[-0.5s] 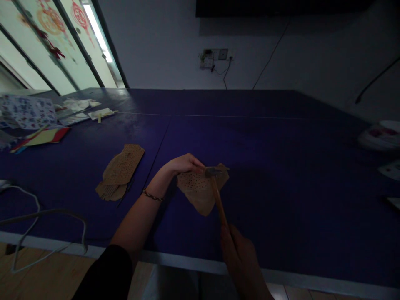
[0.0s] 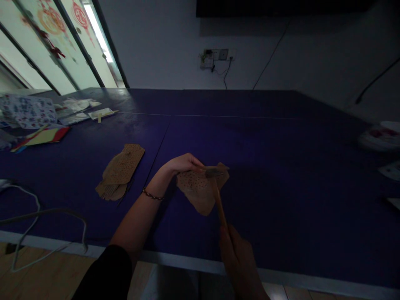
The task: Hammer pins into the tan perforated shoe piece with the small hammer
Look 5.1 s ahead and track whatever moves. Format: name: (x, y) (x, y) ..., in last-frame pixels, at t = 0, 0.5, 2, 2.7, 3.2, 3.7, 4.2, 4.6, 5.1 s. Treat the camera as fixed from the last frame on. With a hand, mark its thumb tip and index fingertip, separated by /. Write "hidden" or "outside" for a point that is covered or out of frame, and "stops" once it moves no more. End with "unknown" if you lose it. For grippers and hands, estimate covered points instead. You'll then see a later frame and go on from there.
small hammer with wooden handle: (218, 197) (221, 197) (224, 200) (251, 191) (251, 196) (251, 197) (250, 198) (247, 197) (246, 197)
tan perforated shoe piece: (201, 188) (201, 188) (200, 188) (200, 184) (200, 185) (200, 188) (201, 191) (200, 191) (201, 180)
left hand: (205, 174)/(209, 173) (204, 175)/(209, 173) (203, 174)/(208, 173) (201, 173)/(206, 172) (201, 174)/(205, 173) (201, 177)/(205, 177) (202, 179)/(206, 179) (201, 176)/(203, 179) (201, 167)/(204, 169)
right hand: (220, 228)/(217, 241) (220, 229)/(216, 243) (222, 233)/(218, 244) (245, 218)/(245, 225) (250, 216)/(249, 220) (250, 217)/(251, 222) (249, 217)/(250, 221) (247, 215)/(250, 218) (246, 212)/(250, 219)

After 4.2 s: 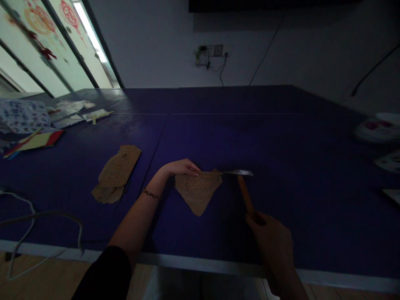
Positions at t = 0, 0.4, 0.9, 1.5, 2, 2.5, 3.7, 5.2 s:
tan perforated shoe piece: (198, 190) (198, 190) (199, 179) stops
left hand: (199, 178)/(203, 178) (198, 175)/(200, 178) (199, 166)/(201, 168) (197, 165)/(196, 170) (198, 164)/(191, 172) (196, 160)/(197, 167) (116, 206)/(116, 210) (189, 169)/(189, 165)
right hand: (247, 214)/(249, 218) (245, 212)/(248, 215) (244, 209)/(248, 216) (243, 210)/(249, 216) (244, 210)/(254, 209) (244, 210)/(255, 205) (220, 230)/(213, 229) (205, 173)/(201, 169)

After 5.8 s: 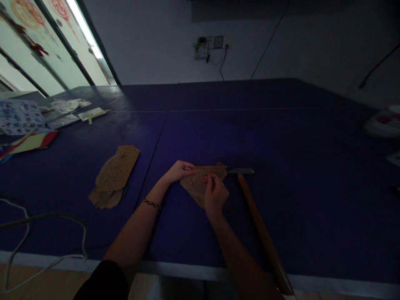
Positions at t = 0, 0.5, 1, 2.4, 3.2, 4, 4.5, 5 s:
small hammer with wooden handle: (253, 209) (253, 209) (253, 209) (231, 202) (227, 197) (220, 199) (223, 199) (224, 199)
right hand: (211, 177)/(206, 175) (206, 177)/(201, 175) (203, 178)/(197, 176) (241, 237)/(235, 243) (227, 222)/(222, 232) (223, 222)/(221, 235) (225, 221)/(222, 232) (224, 226)/(220, 235)

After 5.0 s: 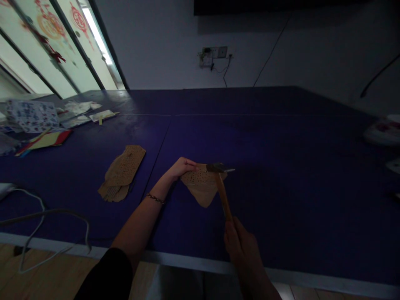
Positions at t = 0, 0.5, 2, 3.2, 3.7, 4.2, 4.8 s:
small hammer with wooden handle: (223, 194) (220, 194) (225, 195) (232, 195) (237, 194) (257, 200) (257, 200)
right hand: (223, 222)/(220, 231) (221, 220)/(217, 230) (224, 222)/(221, 234) (228, 220)/(225, 231) (233, 221)/(230, 234) (256, 224)/(259, 230) (256, 219)/(259, 227)

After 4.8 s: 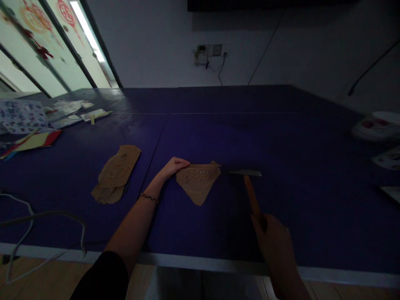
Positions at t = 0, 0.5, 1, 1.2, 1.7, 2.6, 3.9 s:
left hand: (190, 164)/(192, 167) (168, 151)/(172, 151) (126, 188)/(125, 188) (131, 185)/(128, 189) (127, 183)/(124, 187) (195, 190)/(189, 174) (190, 178)/(192, 172)
right hand: (252, 216)/(255, 223) (251, 217)/(256, 225) (259, 223)/(254, 220) (260, 224)/(253, 218) (252, 220)/(254, 220) (207, 189)/(205, 188) (204, 184)/(202, 182)

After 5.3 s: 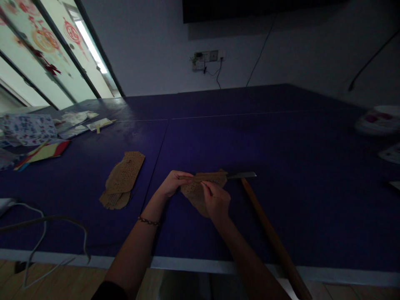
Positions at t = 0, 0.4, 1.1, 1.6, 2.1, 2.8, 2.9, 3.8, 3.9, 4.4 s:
small hammer with wooden handle: (259, 212) (259, 212) (256, 203) (259, 201) (216, 211) (210, 196) stops
tan perforated shoe piece: (201, 190) (202, 189) (203, 182) (202, 183) (200, 182) (201, 184) stops
left hand: (194, 183)/(195, 178) (195, 184)/(196, 176) (192, 175)/(193, 170) stops
right hand: (204, 185)/(198, 184) (204, 185)/(199, 183) (263, 229)/(267, 218) (267, 223)/(265, 225) (227, 250)/(218, 253) (214, 228)/(210, 233) (214, 230)/(209, 235) (212, 226)/(209, 233) (213, 228)/(209, 235) (212, 229)/(208, 236)

